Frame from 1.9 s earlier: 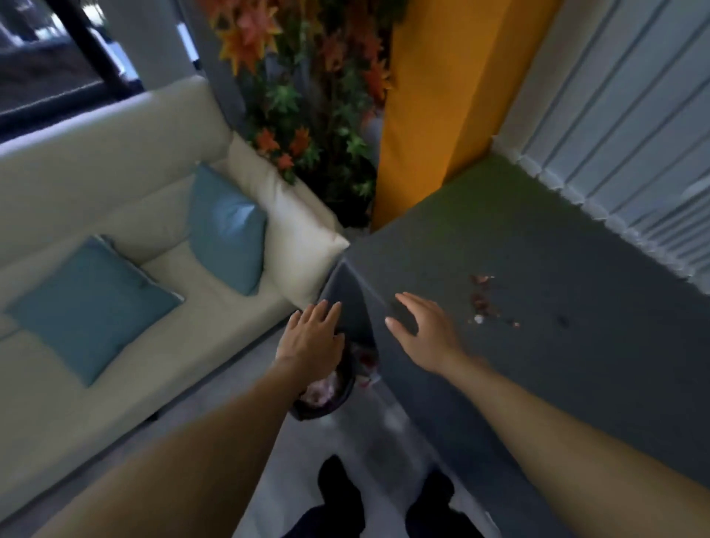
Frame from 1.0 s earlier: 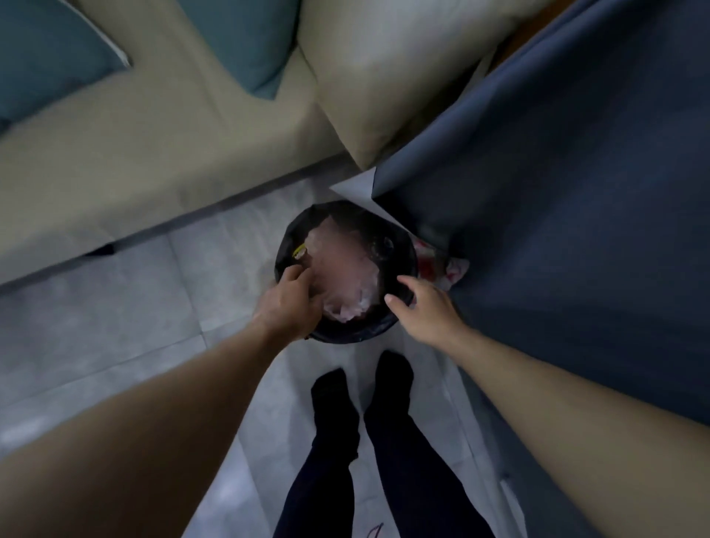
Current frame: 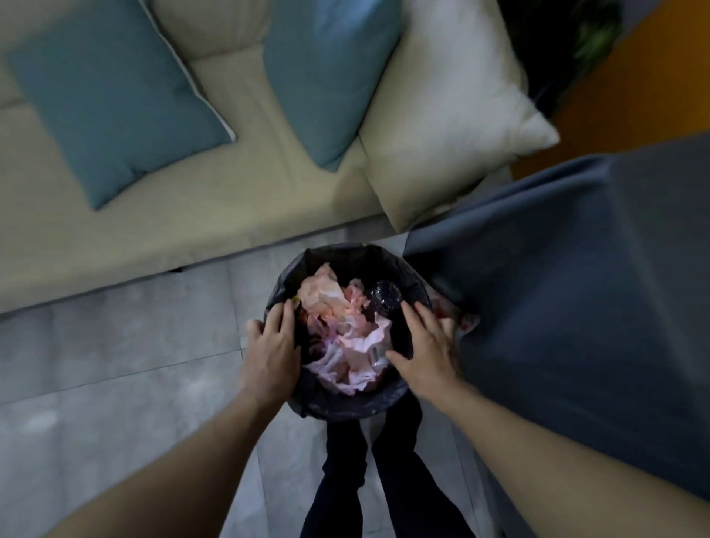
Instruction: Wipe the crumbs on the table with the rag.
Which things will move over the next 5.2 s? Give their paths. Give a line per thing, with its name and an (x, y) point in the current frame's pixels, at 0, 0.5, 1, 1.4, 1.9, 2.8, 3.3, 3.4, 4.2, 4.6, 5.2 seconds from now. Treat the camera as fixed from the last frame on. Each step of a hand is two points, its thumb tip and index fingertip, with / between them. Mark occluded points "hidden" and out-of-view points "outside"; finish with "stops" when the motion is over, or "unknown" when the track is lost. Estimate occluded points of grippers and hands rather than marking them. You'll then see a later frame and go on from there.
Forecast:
trash bin with black liner: (347, 331) (347, 368) outside outside outside outside outside outside outside outside outside
left hand: (292, 348)/(287, 302) (223, 417)/(227, 336) outside/(328, 472) outside outside outside outside outside outside outside outside
right hand: (388, 348)/(407, 297) (435, 417)/(458, 329) outside outside outside outside outside outside outside outside outside

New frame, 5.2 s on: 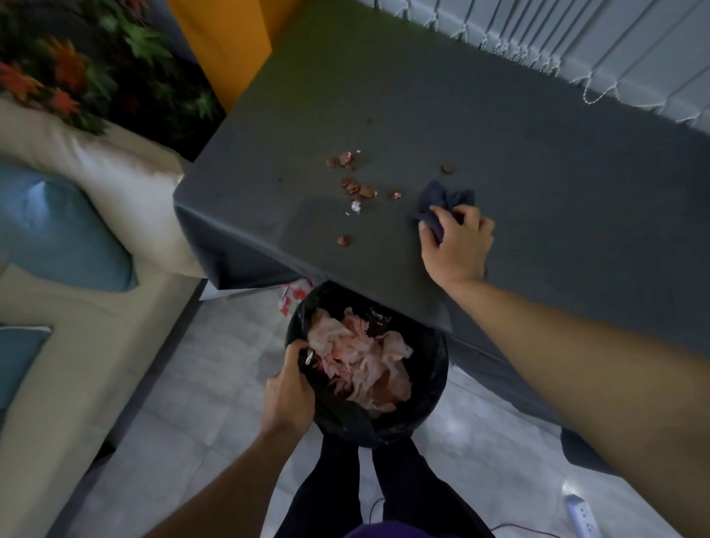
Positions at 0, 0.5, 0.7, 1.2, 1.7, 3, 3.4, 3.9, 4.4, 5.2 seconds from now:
trash bin with black liner: (367, 366) (338, 343) (330, 333) (325, 325) (322, 322) (322, 322) (336, 318) (339, 314) (333, 312) (326, 311)
dark blue rag: (444, 206) (426, 175) (406, 184) (380, 190) (349, 213) (318, 271) (376, 239) (486, 147) (399, 109) (312, 179)
brown crumbs: (355, 189) (355, 189) (355, 189) (349, 195) (333, 226) (342, 161) (342, 161) (342, 161) (342, 161) (324, 213)
left hand: (301, 372)/(307, 344) (277, 367)/(277, 333) (275, 363)/(273, 335) (275, 349)/(276, 325) (270, 343)/(272, 318) (272, 340)/(273, 317) (282, 337)/(287, 311) (291, 320)/(294, 295) (280, 315)/(286, 292) (270, 322)/(276, 298)
right hand: (428, 224)/(436, 212) (418, 188)/(422, 176) (409, 206)/(409, 186) (393, 210)/(386, 192) (368, 235)/(357, 217) (343, 282)/(325, 265) (391, 241)/(382, 228) (481, 164)/(487, 155) (400, 120)/(402, 111) (323, 196)/(312, 181)

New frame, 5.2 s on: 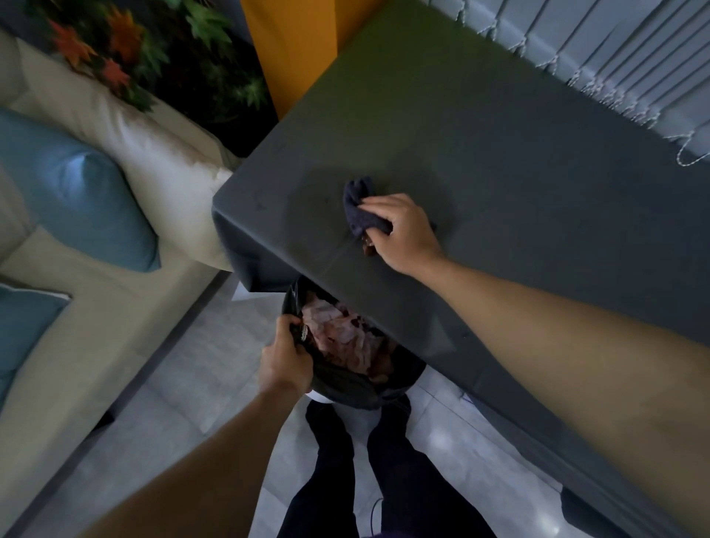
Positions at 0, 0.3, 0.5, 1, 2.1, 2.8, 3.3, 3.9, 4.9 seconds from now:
trash bin with black liner: (352, 347) (343, 349) (337, 352) (322, 361) (314, 340) (306, 336) (313, 344) (349, 366) (405, 391)
dark blue rag: (364, 209) (345, 246) (334, 272) (298, 329) (335, 261) (291, 280) (302, 307) (351, 280) (424, 279)
brown crumbs: (368, 245) (352, 286) hidden hidden hidden hidden hidden hidden hidden
left hand: (292, 350)/(302, 324) (277, 357)/(290, 330) (268, 362)/(283, 335) (258, 365)/(272, 339) (243, 356)/(256, 329) (236, 355)/(249, 328) (247, 362)/(257, 339) (274, 369)/(291, 348) (338, 377)/(352, 355)
right hand: (371, 228)/(362, 208) (352, 266)/(344, 247) (341, 294)/(333, 273) (315, 331)/(315, 313) (354, 257)/(353, 236) (319, 289)/(301, 276) (319, 311)/(306, 293) (375, 282)/(363, 267) (427, 314)/(415, 296)

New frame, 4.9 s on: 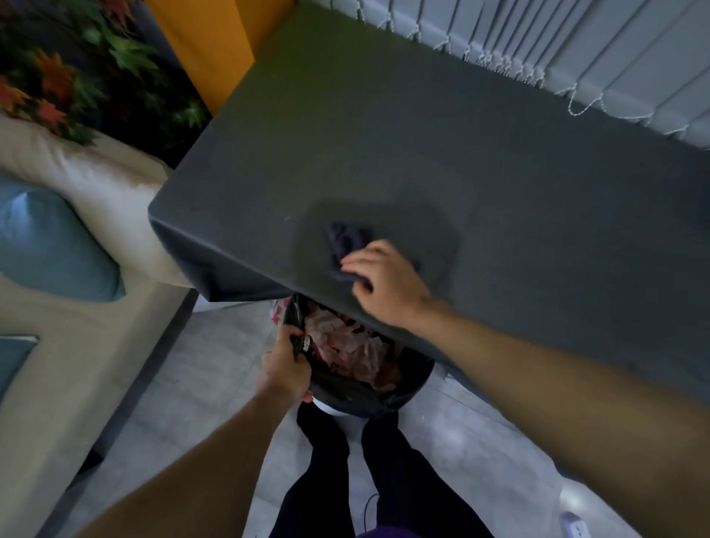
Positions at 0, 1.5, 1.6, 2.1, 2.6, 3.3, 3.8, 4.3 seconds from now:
trash bin with black liner: (357, 361) (320, 360) (317, 360) (312, 351) (248, 368) (139, 398) (160, 377) (184, 358)
dark blue rag: (352, 249) (312, 349) (313, 352) (348, 202) (354, 203) stops
left hand: (292, 357)/(303, 335) (262, 370)/(272, 348) (256, 372)/(269, 348) (249, 382)/(258, 357) (187, 414)/(195, 387) (91, 459)/(85, 434) (138, 434)/(125, 420) (178, 399)/(156, 390)
right hand: (359, 280)/(347, 266) (327, 345)/(313, 331) (319, 343)/(313, 334) (335, 233)/(331, 204) (267, 341)/(259, 321) (219, 341)/(192, 330) (214, 336)/(190, 322) (230, 328)/(207, 315)

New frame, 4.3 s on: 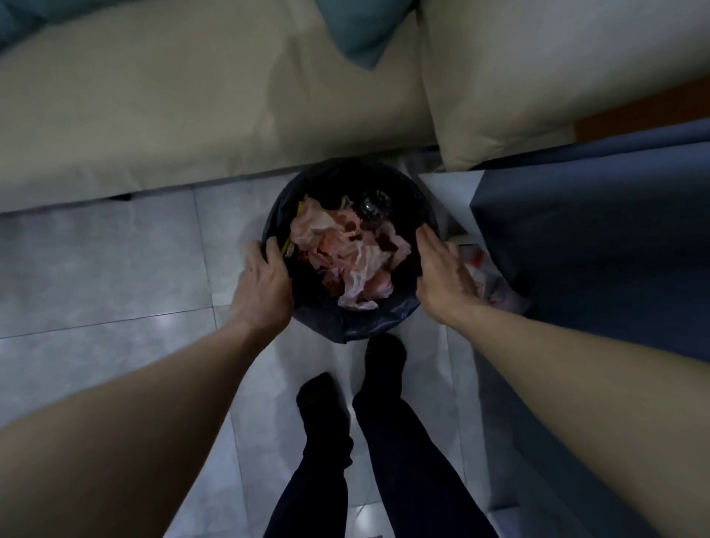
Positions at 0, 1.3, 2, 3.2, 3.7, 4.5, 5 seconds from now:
trash bin with black liner: (348, 250) (377, 298) stops
left hand: (286, 284)/(275, 242) (365, 162)/(342, 58) unknown
right hand: (430, 276)/(422, 224) (522, 186)/(551, 126) unknown

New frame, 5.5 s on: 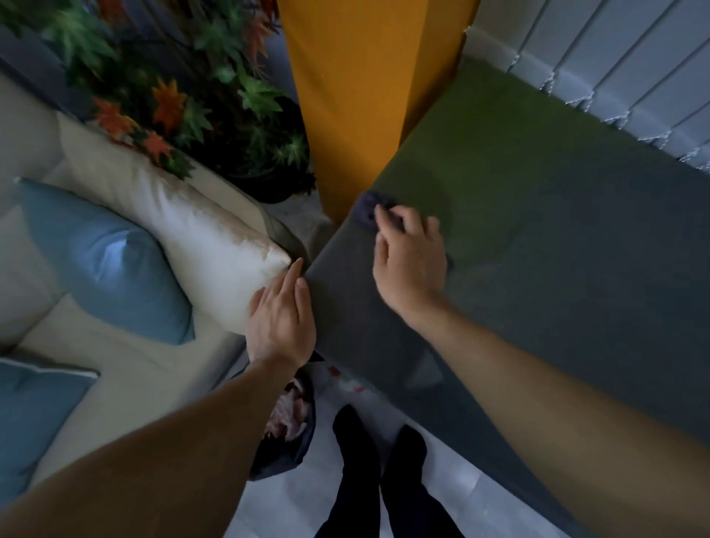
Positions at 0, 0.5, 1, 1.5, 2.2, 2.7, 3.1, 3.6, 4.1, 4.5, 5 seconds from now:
dark blue rag: (376, 212) (340, 306) (415, 306) (546, 258) (545, 195) (580, 120) (584, 118) (594, 143) (574, 229) (588, 292) (634, 322)
left hand: (298, 279)/(296, 258) (298, 280)/(285, 248) (329, 278)/(321, 241) (460, 226)/(454, 187) (482, 229)/(467, 186) (485, 226)/(470, 185) (484, 227)/(468, 186) (479, 227)/(467, 187) (485, 233)/(486, 200) (495, 252)/(499, 219) (575, 252)/(587, 217)
right hand: (384, 236)/(380, 210) (364, 324)/(343, 299) (431, 310)/(408, 290) (553, 285)/(544, 253) (553, 206)/(533, 184) (591, 144)/(579, 120) (588, 145)/(577, 121) (591, 179)/(582, 153) (561, 267)/(553, 235) (561, 327)/(564, 291) (625, 360)/(614, 324)

